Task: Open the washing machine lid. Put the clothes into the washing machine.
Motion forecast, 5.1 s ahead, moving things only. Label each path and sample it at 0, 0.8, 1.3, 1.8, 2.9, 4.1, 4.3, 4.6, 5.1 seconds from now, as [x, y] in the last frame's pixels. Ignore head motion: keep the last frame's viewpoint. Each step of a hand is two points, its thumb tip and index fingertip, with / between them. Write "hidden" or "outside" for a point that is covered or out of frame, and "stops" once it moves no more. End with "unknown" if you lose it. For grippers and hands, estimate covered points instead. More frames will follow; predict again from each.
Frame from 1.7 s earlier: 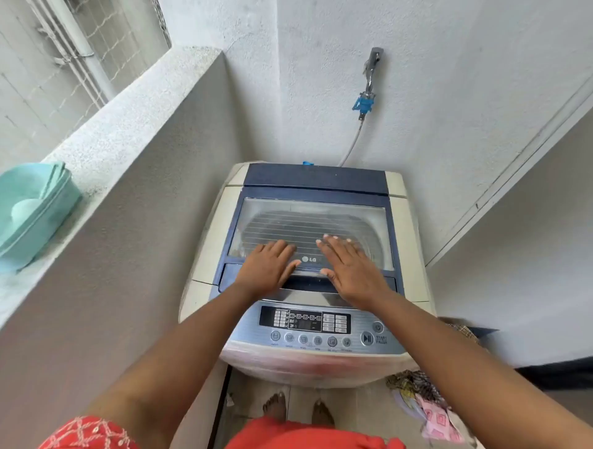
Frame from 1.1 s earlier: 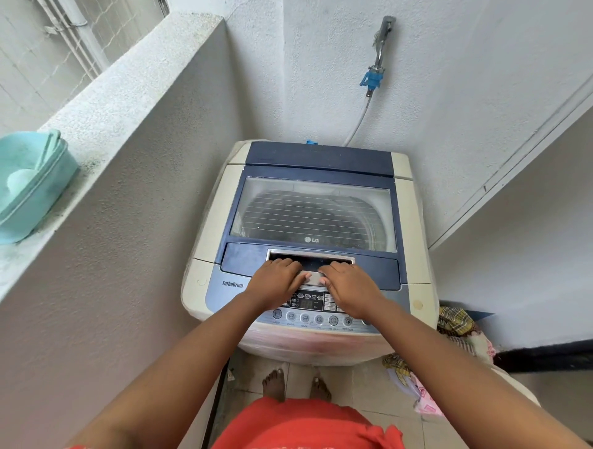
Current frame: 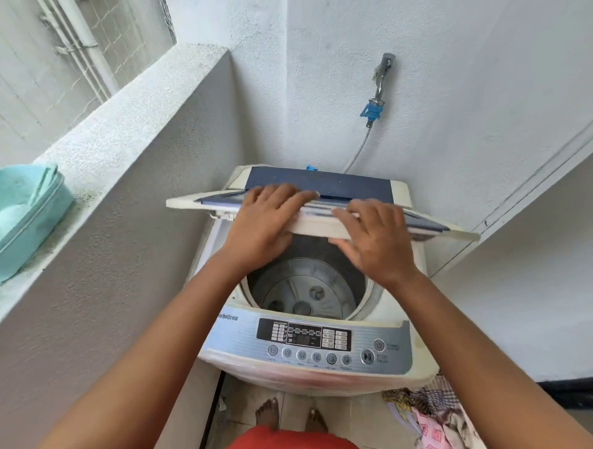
washing machine lid: [320, 207] [324, 157] [328, 146] [405, 164] stops
brown and white checkered cloth: [443, 395] [443, 395] [443, 395] [443, 395] [443, 395] [443, 395] [443, 395] [443, 395] [453, 387]
left hand: [286, 230]/[309, 193] [282, 135]/[312, 85] [299, 136]/[317, 84] [305, 204]/[316, 164] [369, 272]/[360, 242] [503, 372]/[494, 349] [487, 387]/[482, 361] [466, 389]/[463, 365] [445, 384]/[444, 366]
right hand: [334, 234]/[341, 207] [350, 159]/[352, 105] [346, 153]/[352, 101] [339, 211]/[343, 170] [400, 302]/[404, 264] [535, 400]/[526, 367] [519, 406]/[508, 376] [489, 408]/[482, 376] [463, 406]/[456, 381]

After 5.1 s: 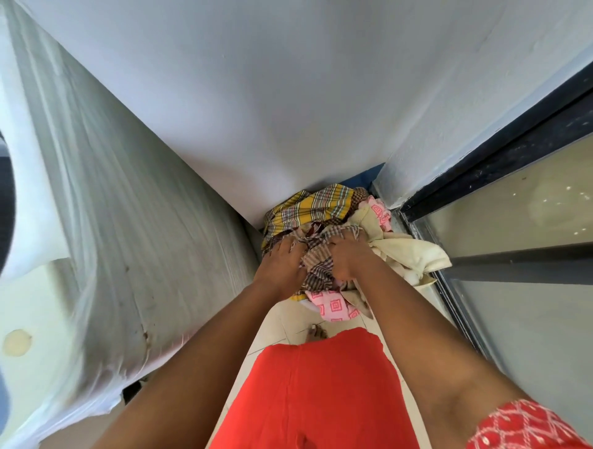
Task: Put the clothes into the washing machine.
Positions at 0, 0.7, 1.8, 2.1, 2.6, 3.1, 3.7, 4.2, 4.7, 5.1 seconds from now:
brown and white checkered cloth: [321, 259] [320, 255] [282, 188] [268, 21] [283, 189] [335, 119] [285, 136] [262, 154] [100, 192] outside
left hand: [305, 265]/[302, 242] [306, 250]/[299, 231] [311, 219]/[274, 161] [289, 161]/[282, 156] [255, 47]/[272, 67] [311, 195]/[264, 142] [260, 177]/[185, 43] [239, 191]/[218, 129] [76, 228]/[52, 153] outside
right hand: [338, 274]/[330, 245] [343, 274]/[335, 248] [299, 134]/[273, 128] unknown

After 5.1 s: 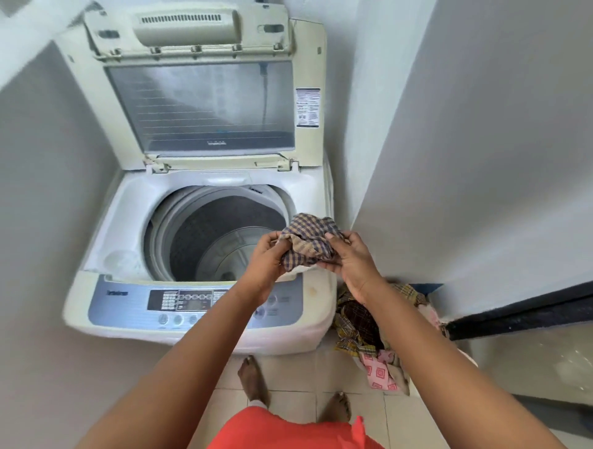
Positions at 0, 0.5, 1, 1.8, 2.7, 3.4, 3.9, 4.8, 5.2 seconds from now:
brown and white checkered cloth: [309, 241] [243, 243] [230, 269] hidden hidden hidden hidden hidden hidden
cream towel: [463, 361] [463, 361] [463, 361] [463, 361] [463, 361] [438, 357] [423, 328] [412, 297] [434, 299]
left hand: [291, 241]/[291, 239] [227, 247]/[233, 241] [223, 254]/[226, 252] [321, 232]/[324, 225] [423, 336]/[420, 325] [399, 358]/[399, 349] [419, 345]/[413, 318] [400, 268]/[416, 254] [464, 297]/[445, 239]
right hand: [326, 236]/[329, 235] [258, 242]/[260, 235] [248, 256]/[249, 246] [347, 241]/[341, 235] [444, 348]/[443, 339] [401, 373]/[402, 363] [429, 326]/[428, 322] [430, 299]/[435, 251] [469, 273]/[468, 252]

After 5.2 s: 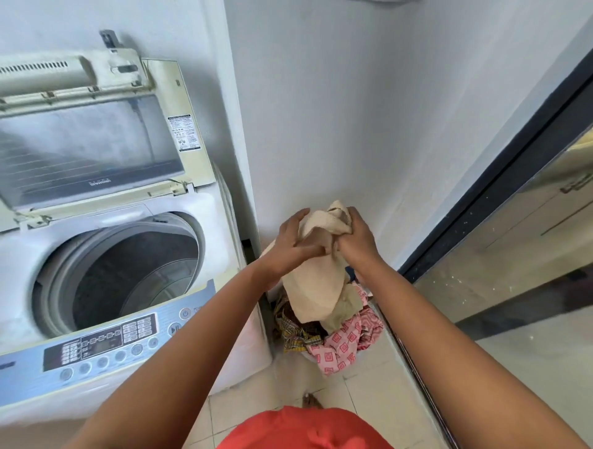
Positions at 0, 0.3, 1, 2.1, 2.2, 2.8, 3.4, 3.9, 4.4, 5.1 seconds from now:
cream towel: [317, 261] [325, 244] [322, 238] [319, 237] [317, 234] [211, 231] [129, 262] [142, 289] [145, 300] hidden
left hand: [330, 249]/[312, 212] [329, 249]/[307, 217] [335, 257]/[309, 222] [302, 232]/[296, 217] [308, 238]/[295, 219] [227, 257]/[197, 231] [132, 284]/[119, 267] [133, 295]/[125, 284] [145, 267]/[148, 263] [264, 233]/[268, 226]
right hand: [330, 231]/[328, 216] [332, 225]/[326, 222] [339, 232]/[342, 214] [314, 244]/[331, 220] [310, 236]/[329, 218] [220, 232]/[231, 219] [128, 261]/[157, 253] [143, 289]/[166, 288] [165, 267]/[163, 266] [287, 245]/[282, 243]

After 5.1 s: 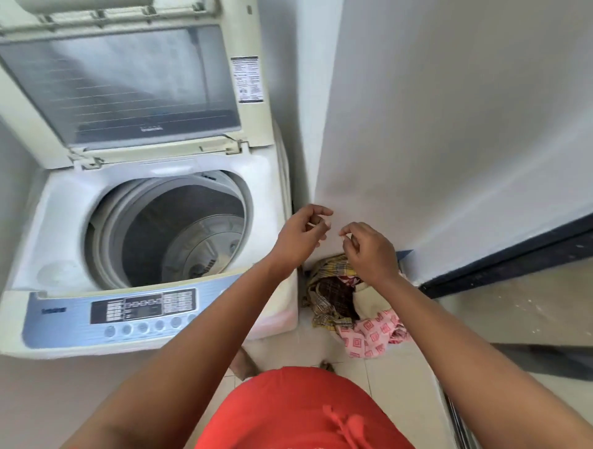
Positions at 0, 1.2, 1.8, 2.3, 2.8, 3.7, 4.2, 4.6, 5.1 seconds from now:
small beige cloth: [371, 301] [381, 292] [377, 286] [393, 277] [401, 248] [372, 245] [318, 223] [235, 217] [198, 260]
left hand: [325, 223]/[330, 215] [355, 306]/[354, 287] [385, 303]/[375, 273] [384, 264]/[385, 255] [392, 238]/[408, 238] [380, 242]/[359, 232] [317, 217]/[310, 210] [212, 207]/[209, 207] [169, 237]/[168, 242]
right hand: [347, 239]/[342, 235] [369, 318]/[362, 311] [378, 300]/[378, 292] [420, 267]/[419, 265] [415, 285]/[428, 231] [402, 242]/[394, 235] [332, 213]/[319, 214] [223, 202]/[224, 203] [191, 243]/[187, 247]

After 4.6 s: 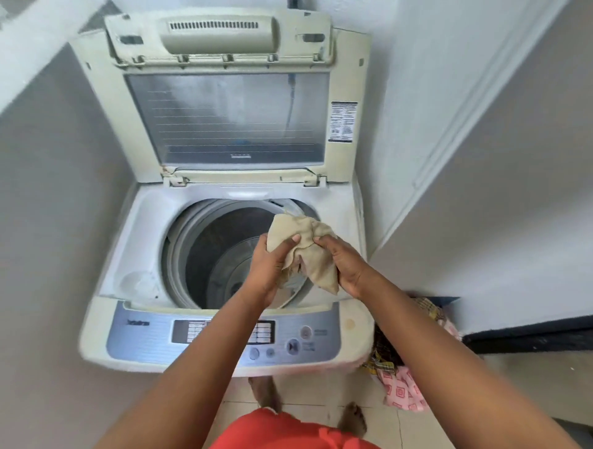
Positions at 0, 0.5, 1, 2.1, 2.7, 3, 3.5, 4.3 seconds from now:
small beige cloth: [304, 247] [251, 280] [244, 295] [263, 282] stops
yellow plaid cloth: [426, 308] [426, 308] [426, 308] [426, 308] [426, 308] [426, 308] [423, 305] [492, 290]
left hand: [299, 240]/[291, 239] [238, 259]/[234, 263] [234, 260]/[236, 265] [428, 298]/[430, 295] [431, 325]/[429, 326] [416, 327]/[410, 326] [401, 322]/[396, 317] [449, 300]/[434, 284]
right hand: [312, 238]/[306, 237] [258, 268]/[255, 271] [246, 276]/[244, 274] [452, 312]/[445, 303] [456, 333]/[453, 329] [433, 332]/[432, 331] [412, 328]/[414, 320] [476, 277]/[470, 270]

